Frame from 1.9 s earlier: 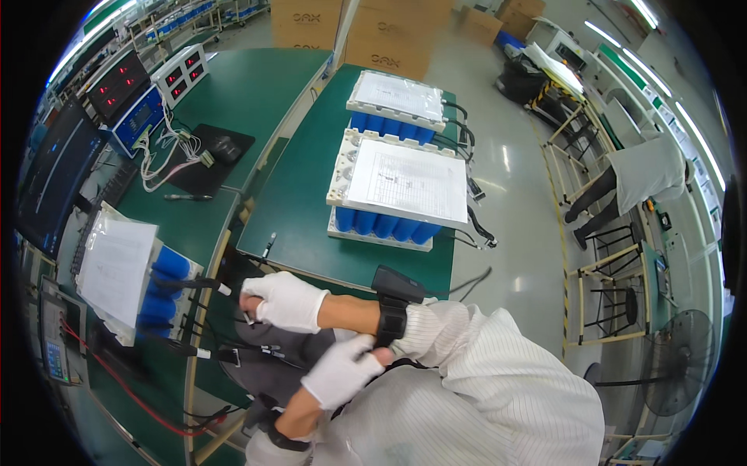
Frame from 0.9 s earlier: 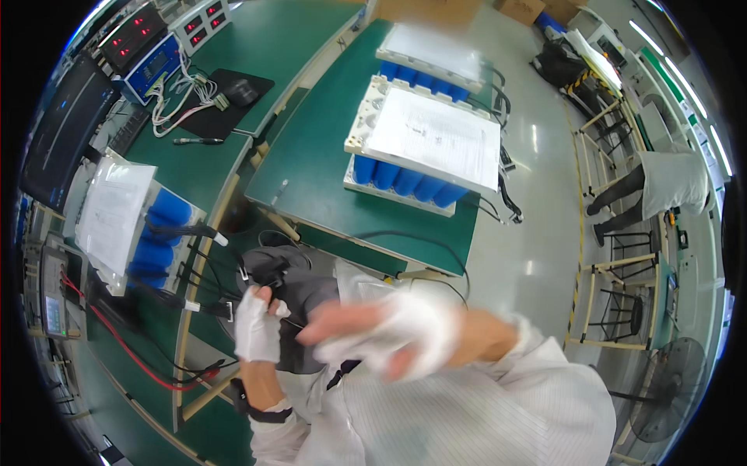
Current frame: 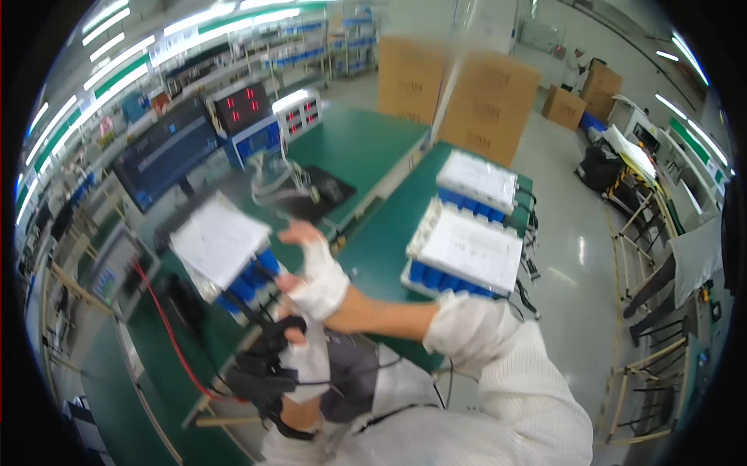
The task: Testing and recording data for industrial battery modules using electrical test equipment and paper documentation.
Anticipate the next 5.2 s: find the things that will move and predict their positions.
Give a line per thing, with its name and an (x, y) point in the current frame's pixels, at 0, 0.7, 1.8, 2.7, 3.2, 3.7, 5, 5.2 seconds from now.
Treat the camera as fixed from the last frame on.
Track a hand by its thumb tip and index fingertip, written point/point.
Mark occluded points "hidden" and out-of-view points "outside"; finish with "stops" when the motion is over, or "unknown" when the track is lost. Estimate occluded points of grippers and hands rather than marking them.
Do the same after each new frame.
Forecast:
black wrist camera with strap and cable: (261, 368) (349, 329) (304, 319) (314, 282) (287, 270) (341, 262) (328, 291) (257, 268)
left hand: (275, 331)/(284, 298) (300, 291)/(308, 283) (295, 301)/(293, 309) (296, 303)/(288, 290) (311, 321)/(290, 287) (342, 329)/(329, 307) (292, 307)/(310, 313) (255, 304)/(269, 304)
right hand: (276, 281)/(287, 233) (270, 222)/(283, 191) (274, 225)/(273, 226) (296, 306)/(295, 300) (279, 293)/(258, 258) (243, 245)/(247, 203) (326, 323)/(286, 306) (358, 331)/(317, 301)

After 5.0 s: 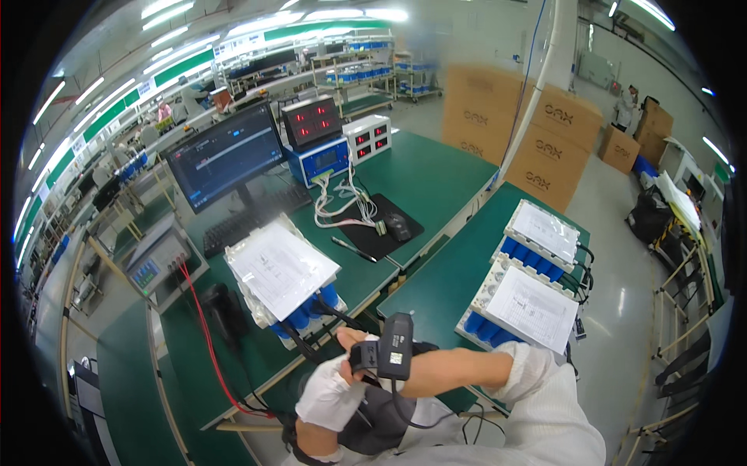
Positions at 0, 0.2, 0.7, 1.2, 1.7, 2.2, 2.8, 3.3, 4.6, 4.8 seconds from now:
black wrist camera with strap and cable: (393, 347) (323, 312) (355, 357) (367, 372) (364, 373) (377, 390) (352, 383) (382, 373) (438, 342) (433, 348)
left hand: (355, 360)/(369, 364) (314, 348)/(329, 350) (375, 391)/(358, 380) (403, 404)/(391, 401) (397, 397)/(385, 402) (413, 420)/(398, 417) (378, 407)/(372, 410) (380, 434)/(376, 417) (387, 362)/(391, 358) (395, 370)/(392, 360)
right hand: (385, 376)/(349, 358) (424, 398)/(386, 361) (379, 395)/(374, 363) (401, 354)/(392, 343) (408, 338)/(394, 340) (411, 333)/(399, 335) (377, 396)/(377, 405) (379, 411)/(370, 408) (342, 211)/(329, 209) (300, 244)/(296, 246)

